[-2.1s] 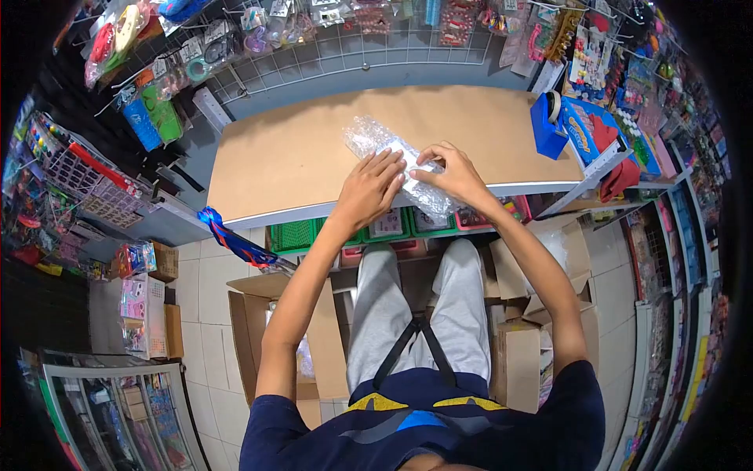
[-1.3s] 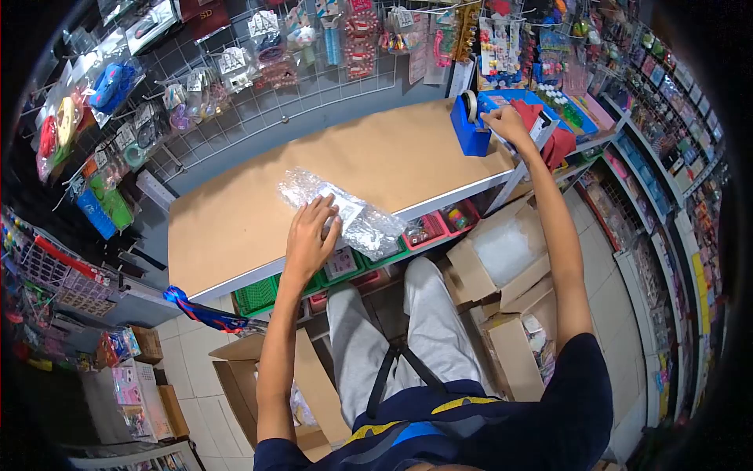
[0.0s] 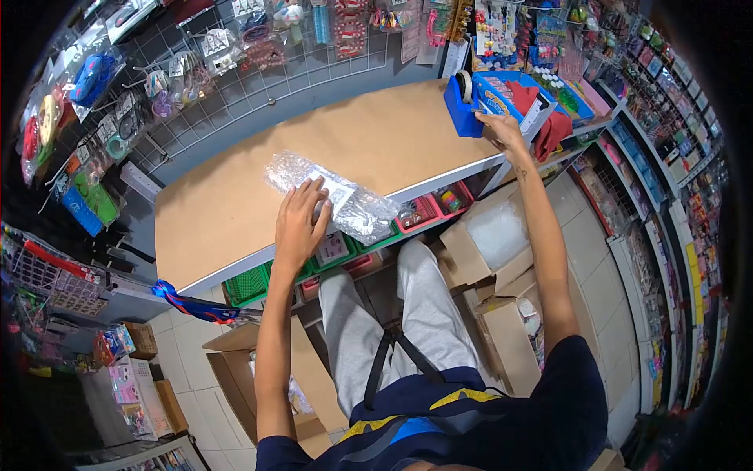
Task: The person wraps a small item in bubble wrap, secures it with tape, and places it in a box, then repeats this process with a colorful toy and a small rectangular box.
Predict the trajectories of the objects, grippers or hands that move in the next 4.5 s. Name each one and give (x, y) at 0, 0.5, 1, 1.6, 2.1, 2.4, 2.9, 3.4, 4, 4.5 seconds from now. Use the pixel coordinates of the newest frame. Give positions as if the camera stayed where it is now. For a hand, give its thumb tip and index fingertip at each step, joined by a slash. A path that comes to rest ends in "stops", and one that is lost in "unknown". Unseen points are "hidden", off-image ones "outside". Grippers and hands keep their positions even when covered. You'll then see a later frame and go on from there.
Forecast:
small white item in bubble wrap: (333, 194) (333, 194) (333, 193) (333, 192) (329, 193) (328, 197) (328, 196) (321, 199) stops
right hand: (477, 114)/(476, 119) (476, 115)/(474, 117) (476, 116)/(478, 119) (478, 117)/(477, 117) (483, 135)/(480, 132) (409, 147)/(408, 138) (342, 173)/(342, 165) (328, 183)/(323, 187) (326, 199)/(332, 191) (324, 199)/(330, 189)

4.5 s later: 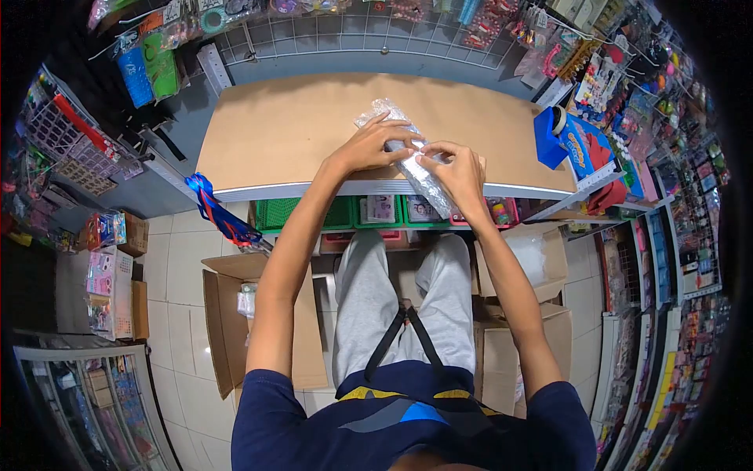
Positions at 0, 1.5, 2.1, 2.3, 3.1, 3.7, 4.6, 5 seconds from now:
left hand: (412, 156)/(419, 142) (409, 156)/(416, 146) (401, 161)/(415, 156) (394, 163)/(417, 158) (400, 202)/(432, 174) (409, 195)/(431, 174) (414, 164)/(412, 147) (413, 161)/(408, 138)
right hand: (420, 160)/(426, 154) (425, 155)/(432, 142) (437, 157)/(436, 155) (455, 168)/(446, 161) (455, 197)/(444, 194) (448, 186)/(439, 173) (428, 163)/(428, 156) (424, 161)/(427, 144)

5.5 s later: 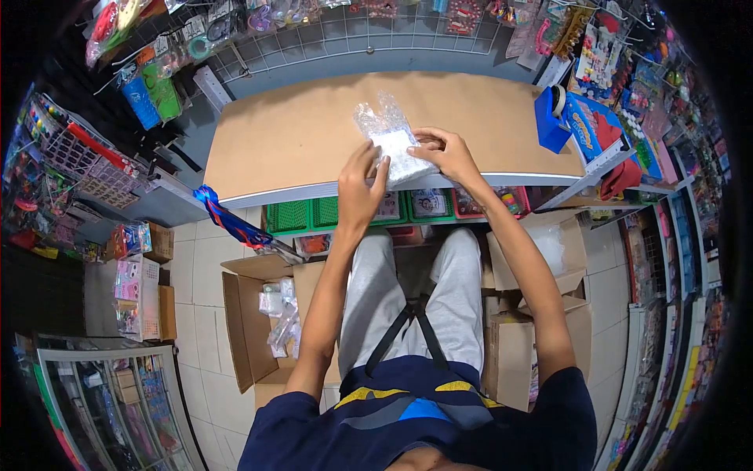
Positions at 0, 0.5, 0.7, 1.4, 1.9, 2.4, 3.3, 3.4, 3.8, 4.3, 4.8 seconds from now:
left hand: (383, 158)/(374, 144) (381, 159)/(384, 149) (382, 156)/(385, 144) (382, 160)/(405, 151) (394, 166)/(398, 152) (395, 165)/(402, 151) (396, 169)/(401, 151) (394, 170)/(401, 151) (394, 175)/(401, 153) (394, 171)/(411, 138) (396, 172)/(411, 137)
right hand: (410, 152)/(414, 134) (409, 151)/(406, 138) (408, 150)/(404, 138) (398, 178)/(423, 149) (407, 191)/(417, 141) (398, 179)/(410, 146) (400, 176)/(403, 170) (400, 181)/(401, 172) (402, 167)/(412, 152) (565, 113)/(570, 123) (563, 116)/(566, 120)

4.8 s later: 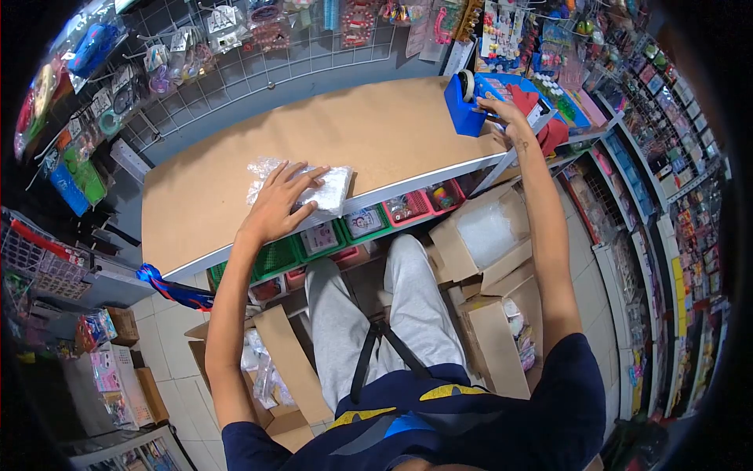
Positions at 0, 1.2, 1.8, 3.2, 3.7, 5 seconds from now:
left hand: (318, 206)/(325, 166) (316, 204)/(326, 167) (317, 205)/(323, 168) (314, 206)/(315, 170) (321, 233)/(311, 201) (269, 211)/(276, 182)
right hand: (475, 99)/(478, 101) (475, 118)/(475, 122) (384, 162)/(380, 159) (312, 186)/(317, 158) (335, 198)/(346, 181) (313, 166)/(317, 164)

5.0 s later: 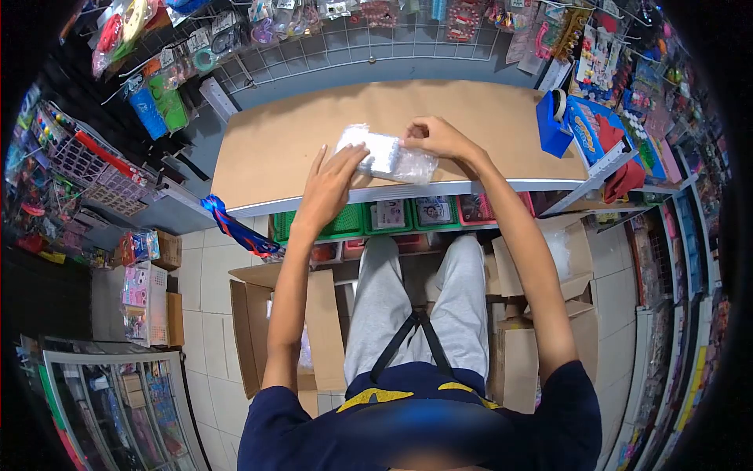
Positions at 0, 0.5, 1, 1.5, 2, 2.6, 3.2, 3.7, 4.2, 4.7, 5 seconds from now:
small white item in bubble wrap: (384, 155) (381, 173) (379, 172) (372, 164) (377, 170) (374, 166) (372, 159) stops
left hand: (350, 175)/(363, 150) (374, 206)/(382, 159) (370, 205)/(391, 165) (371, 202)/(393, 166) (373, 208)/(380, 193) (375, 208)/(381, 198) (377, 184)/(368, 171) (376, 177)/(364, 172) (371, 169)/(362, 168) (371, 169)/(361, 168) (351, 164)/(335, 150)
right hand: (401, 144)/(405, 143) (424, 216)/(417, 173) (426, 191)/(411, 183) (413, 176)/(400, 169) (423, 190)/(411, 181) (421, 196)/(413, 192) (400, 174)/(394, 167) (395, 165)/(395, 158) (391, 159)/(395, 148) (378, 194)/(377, 164) (375, 201)/(374, 165)

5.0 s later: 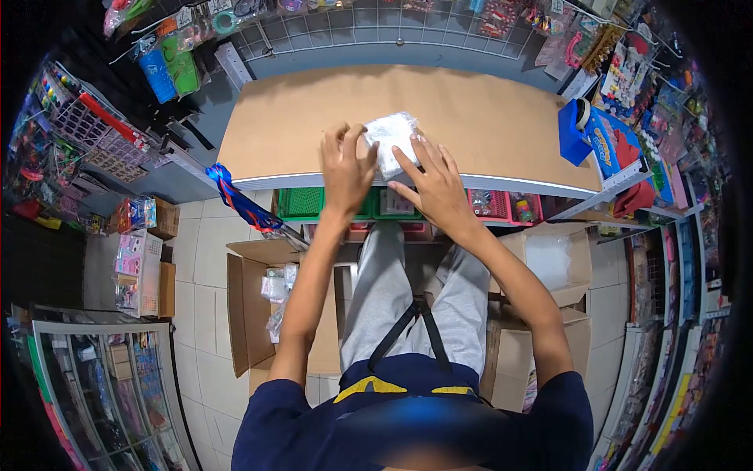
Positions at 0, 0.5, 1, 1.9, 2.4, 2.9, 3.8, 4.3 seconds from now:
left hand: (373, 145)/(359, 127) (383, 158)/(383, 137) (380, 165)/(403, 149) (379, 162)/(406, 150) (380, 162)/(404, 149) (379, 162)/(406, 149) (380, 162)/(405, 150) (392, 162)/(403, 151)
right hand: (393, 186)/(397, 148) (390, 179)/(399, 147) (390, 176)/(414, 132) (585, 132)/(593, 132) (587, 140)/(587, 148) (582, 145)/(580, 148) (585, 146)/(584, 147) (539, 146)/(538, 140)

